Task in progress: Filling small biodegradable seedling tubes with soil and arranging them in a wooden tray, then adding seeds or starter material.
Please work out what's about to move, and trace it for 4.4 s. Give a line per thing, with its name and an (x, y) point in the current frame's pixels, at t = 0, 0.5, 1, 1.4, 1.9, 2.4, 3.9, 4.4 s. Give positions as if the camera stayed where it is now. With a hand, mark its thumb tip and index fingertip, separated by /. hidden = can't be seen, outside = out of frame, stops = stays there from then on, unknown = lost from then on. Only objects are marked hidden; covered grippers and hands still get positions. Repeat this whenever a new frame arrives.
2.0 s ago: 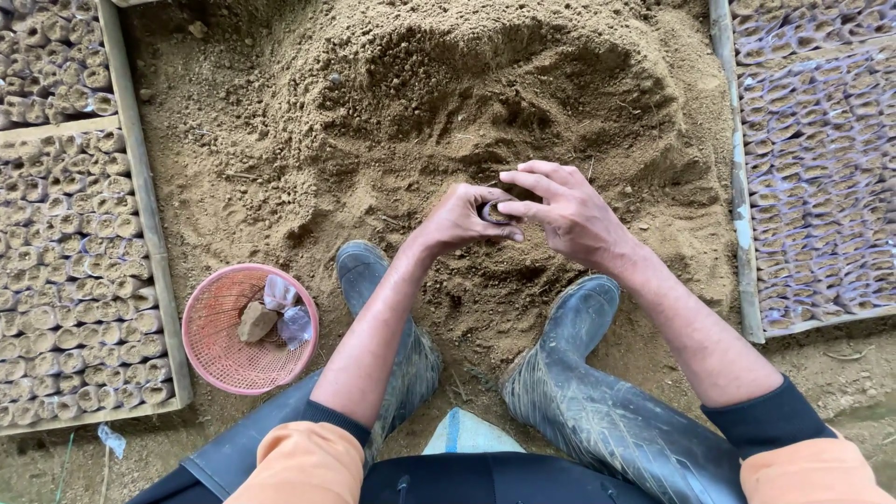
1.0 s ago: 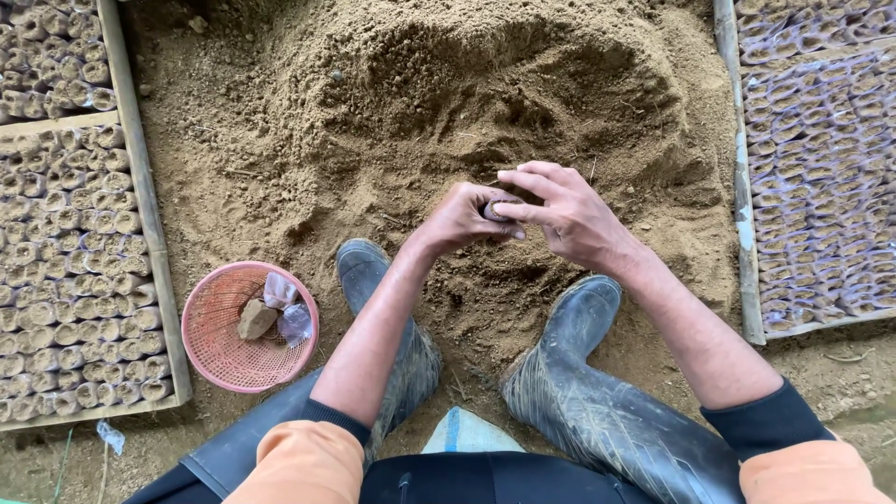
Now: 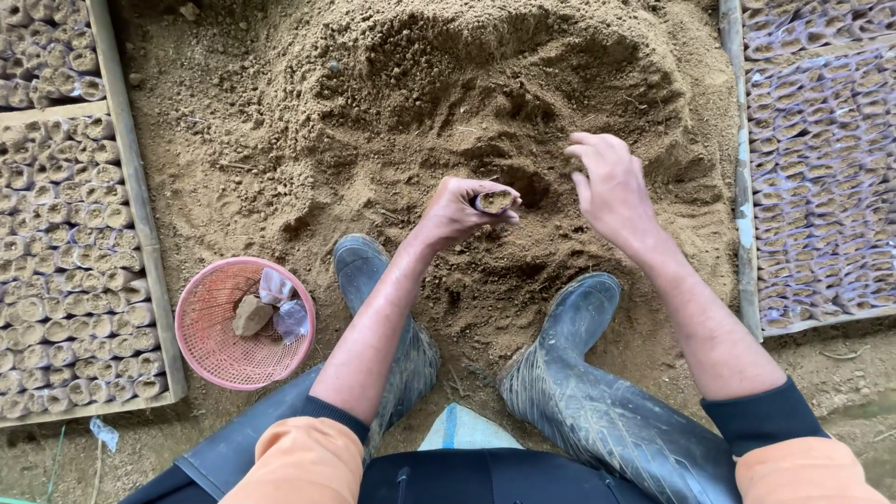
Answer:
soil-filled seedling tube: (494, 202) (495, 216) (495, 219) (495, 221) (496, 220) (501, 216) (498, 222) (498, 224)
left hand: (516, 221)/(513, 196) (517, 238)/(522, 217) (517, 239)/(523, 218) (516, 240)/(520, 216) (514, 241)/(517, 218) (514, 239)/(518, 215) (509, 235)/(514, 208) (509, 238)/(512, 212)
right hand: (578, 174)/(569, 153) (533, 210)/(493, 209) (531, 214)/(487, 214) (548, 209)/(496, 215) (537, 218)/(494, 209) (517, 220)/(521, 214) (512, 238)/(495, 213) (514, 235)/(494, 217)

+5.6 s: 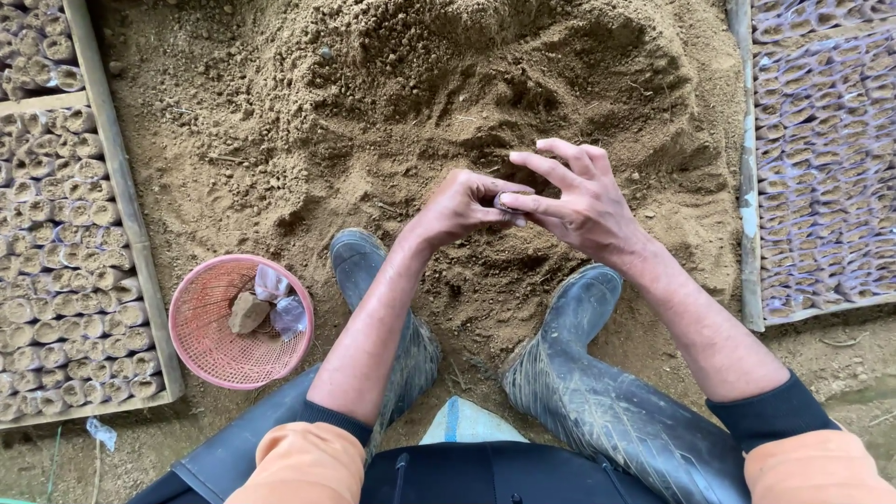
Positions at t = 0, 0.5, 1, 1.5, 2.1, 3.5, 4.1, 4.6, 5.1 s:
soil-filled seedling tube: (507, 203) (507, 205) (505, 207) (503, 204) (502, 205) (508, 216) (511, 229) (489, 191) (474, 174)
left hand: (519, 225)/(526, 192) (513, 224)/(517, 193) (515, 224)/(523, 194) (515, 223)/(522, 192) (510, 221)/(517, 192) (513, 239)/(521, 211) (515, 250)/(521, 226) (496, 206)/(502, 181) (487, 190)/(486, 161)
right hand: (521, 205)/(500, 192) (523, 203)/(510, 194) (523, 204)/(504, 198) (532, 198)/(497, 194) (535, 199)/(504, 193) (518, 202)/(529, 201) (529, 192)/(535, 208) (563, 158)/(562, 173) (536, 190)/(551, 212)

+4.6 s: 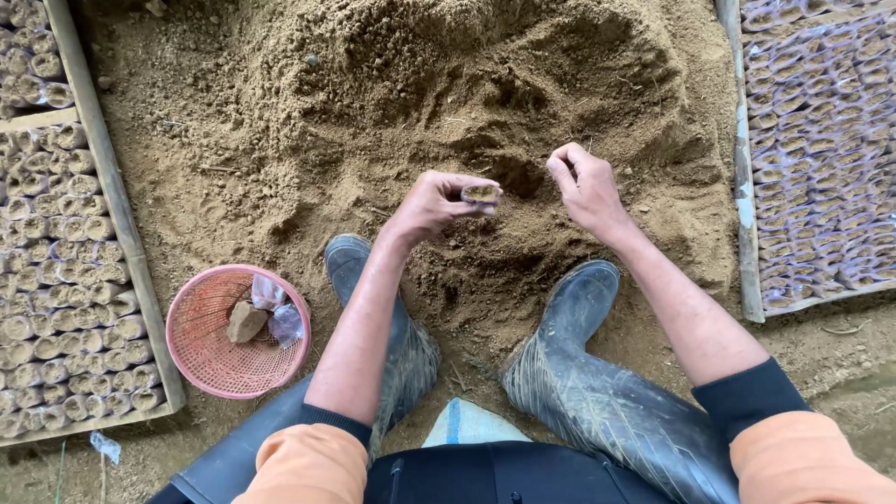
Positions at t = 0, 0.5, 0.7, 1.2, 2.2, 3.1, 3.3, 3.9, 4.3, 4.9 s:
soil-filled seedling tube: (480, 195) (464, 178) (465, 180) (467, 181) (471, 190) (476, 206) stops
left hand: (489, 210)/(493, 184) (478, 194)/(476, 165) (477, 197)/(475, 168) (478, 197)/(476, 168) (483, 210)/(482, 181) (488, 223)/(498, 196) (486, 223)/(495, 197) (485, 222)/(493, 202) (487, 224)/(495, 196) (487, 221)/(496, 194)
right hand: (553, 157)/(552, 172) (528, 190)/(545, 212) (529, 202)/(538, 217) (530, 213)/(527, 210) (534, 164)/(523, 154) (505, 205)/(467, 197) (507, 201)/(466, 196) stops

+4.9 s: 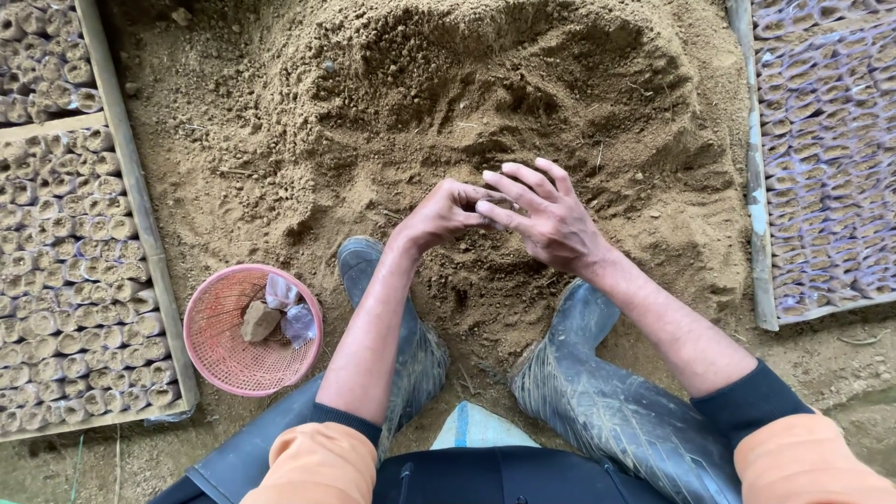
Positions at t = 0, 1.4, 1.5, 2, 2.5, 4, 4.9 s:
soil-filled seedling tube: (489, 209) (490, 208) (492, 207) (492, 208) (491, 201) (637, 278) outside
left hand: (495, 227)/(504, 200) (490, 223)/(499, 195) (490, 227)/(499, 199) (498, 229)/(501, 198) (501, 224)/(501, 193) (511, 317)/(506, 275) (513, 310)/(546, 269)
right hand: (519, 205)/(479, 203) (526, 199)/(474, 203) (525, 197)/(474, 203) (531, 189)/(491, 200) (522, 207)/(506, 169) (657, 236)/(642, 232) outside

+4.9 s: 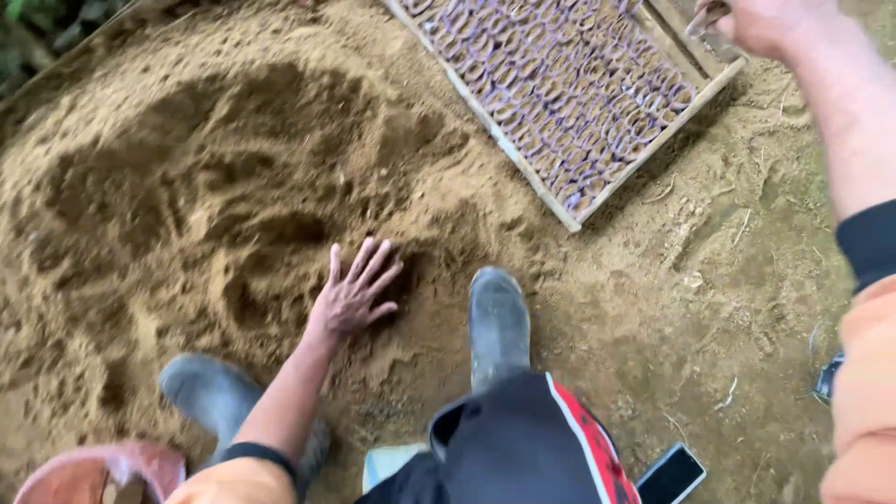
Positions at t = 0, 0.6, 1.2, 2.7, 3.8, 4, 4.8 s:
soil-filled seedling tube: (704, 18) outside outside outside hidden hidden hidden
left hand: (398, 308)/(398, 260) (390, 310)/(385, 277) (378, 322)/(371, 294) (383, 284)/(388, 260) (314, 219)/(338, 222) (278, 229)/(326, 211) (268, 267)/(315, 234)
right hand: (710, 14)/(721, 38) (663, 6)/(659, 4) (654, 20)/outside (466, 199)/(465, 187) (397, 247)/(397, 233) (378, 241)/(317, 223) (357, 303)/(294, 281)

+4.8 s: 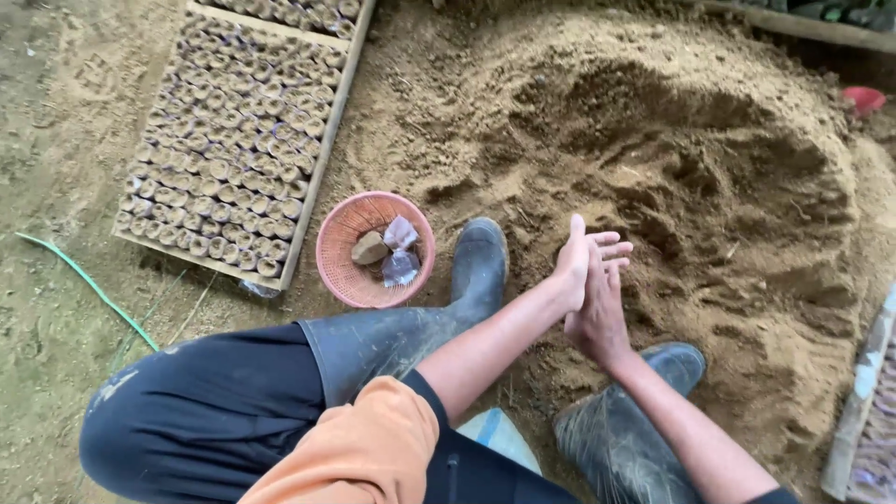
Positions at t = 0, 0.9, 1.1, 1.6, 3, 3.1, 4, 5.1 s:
empty translucent plastic seedling sleeve: hidden hidden hidden (403, 262) (400, 214) (462, 191) (674, 216) (640, 209)
left hand: (571, 213)/(617, 235) (574, 159)/(568, 185) (412, 175)/(393, 184) (411, 274)/(386, 263) (366, 215)/(368, 220) (444, 179)/(439, 194) (657, 229)/(672, 207) (628, 198)/(624, 213)
right hand: (579, 307)/(585, 246) (565, 283)/(596, 231) (564, 281)/(587, 240) (632, 247)/(630, 246) (619, 247)/(635, 261) (620, 256)/(634, 260) (691, 215)/(684, 220) (649, 210)/(649, 214)

